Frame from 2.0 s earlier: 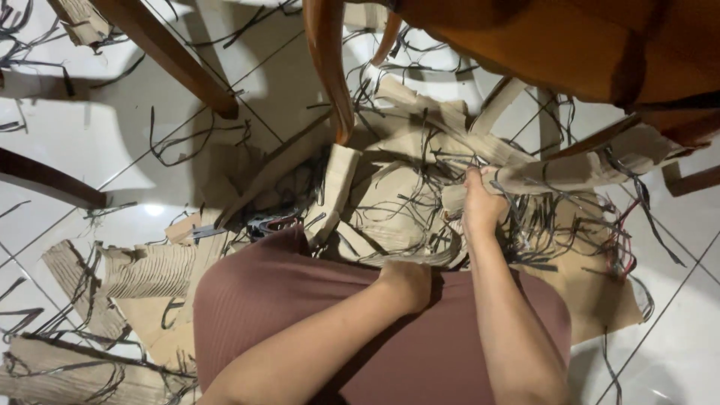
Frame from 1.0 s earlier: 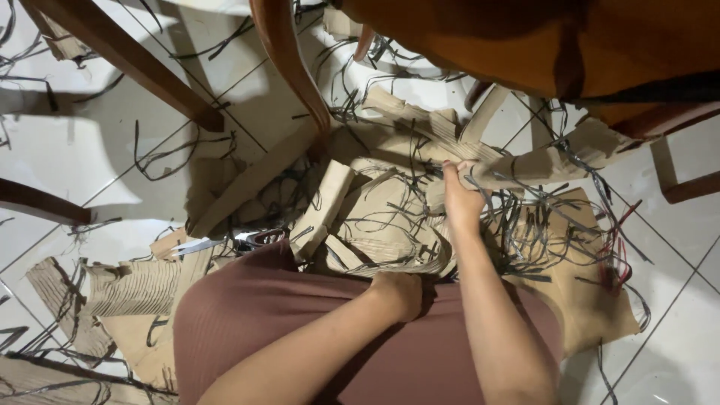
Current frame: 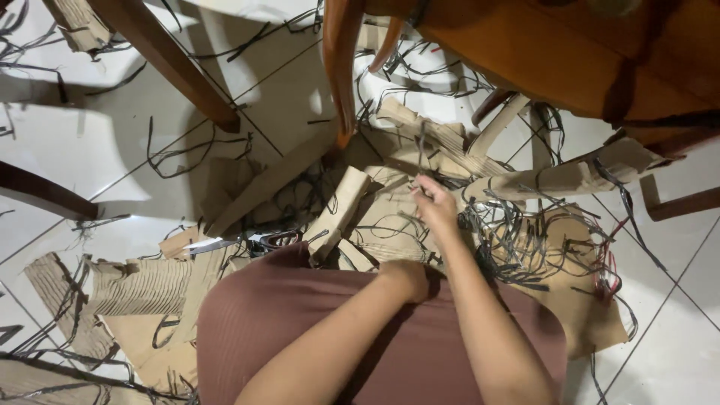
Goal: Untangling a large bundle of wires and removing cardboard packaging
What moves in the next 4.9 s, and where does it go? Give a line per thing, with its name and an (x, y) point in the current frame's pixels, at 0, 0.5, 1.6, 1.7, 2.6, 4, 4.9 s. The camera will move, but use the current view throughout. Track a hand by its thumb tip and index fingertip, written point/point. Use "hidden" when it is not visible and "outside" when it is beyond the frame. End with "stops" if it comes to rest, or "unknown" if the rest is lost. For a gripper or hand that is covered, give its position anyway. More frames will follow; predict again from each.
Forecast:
short black plastic tie strip: (423, 166) (442, 195) (431, 230) (428, 228) (481, 228) (454, 205) (446, 209)
left hand: (421, 280)/(413, 278) (409, 210)/(404, 201) (427, 212)/(444, 217) (426, 206)/(442, 205) (415, 214)/(418, 211) (439, 198)/(437, 188) (436, 209)/(434, 211)
right hand: (413, 195)/(417, 179) (453, 212)/(453, 193) (419, 242)/(413, 236) (413, 246)/(407, 238) (538, 242)/(538, 238) (469, 203)/(470, 206) (461, 208)/(460, 216)

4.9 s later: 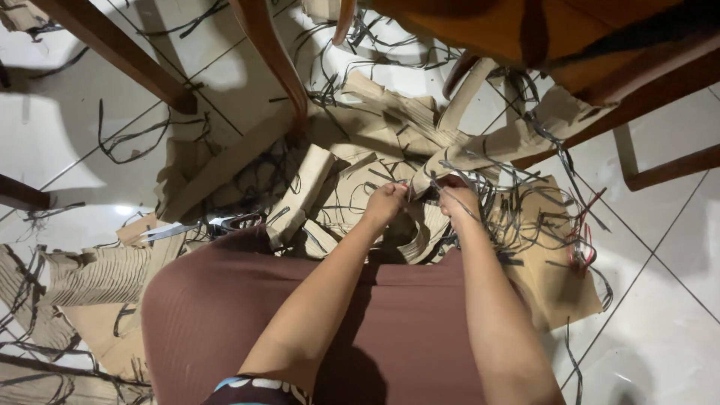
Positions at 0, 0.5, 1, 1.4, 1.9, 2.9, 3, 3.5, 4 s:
left hand: (412, 190)/(412, 191) (420, 198)/(420, 196) (431, 194)/(427, 192) (420, 198)/(425, 190) (423, 202)/(424, 196) (388, 170)/(392, 175) (384, 169)/(390, 174) (364, 162)/(372, 171) (420, 190)/(420, 192)
right hand: (441, 188)/(440, 196) (431, 202)/(430, 197) (425, 210)/(428, 201) (426, 207)/(430, 198) (429, 197)/(436, 191) (429, 213)/(431, 209) (431, 211)/(432, 206) (446, 194)/(445, 199) (440, 214)/(439, 203)

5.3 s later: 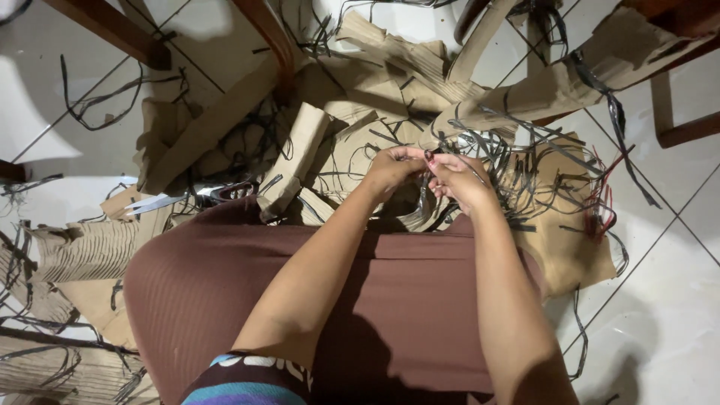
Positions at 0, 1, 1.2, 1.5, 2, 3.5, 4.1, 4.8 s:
left hand: (427, 165)/(425, 154) (428, 162)/(421, 167) (429, 167)/(423, 166) (424, 163)/(422, 160) (427, 165)/(430, 160) (412, 165)/(410, 159) (413, 276)/(405, 277) (437, 256)/(419, 246)
right hand: (432, 165)/(434, 161) (429, 159)/(432, 159) (431, 162)/(440, 158) (434, 161)/(439, 157) (441, 164)/(441, 154) (459, 164)/(461, 160) (426, 216)/(428, 212) (389, 196)/(384, 169)

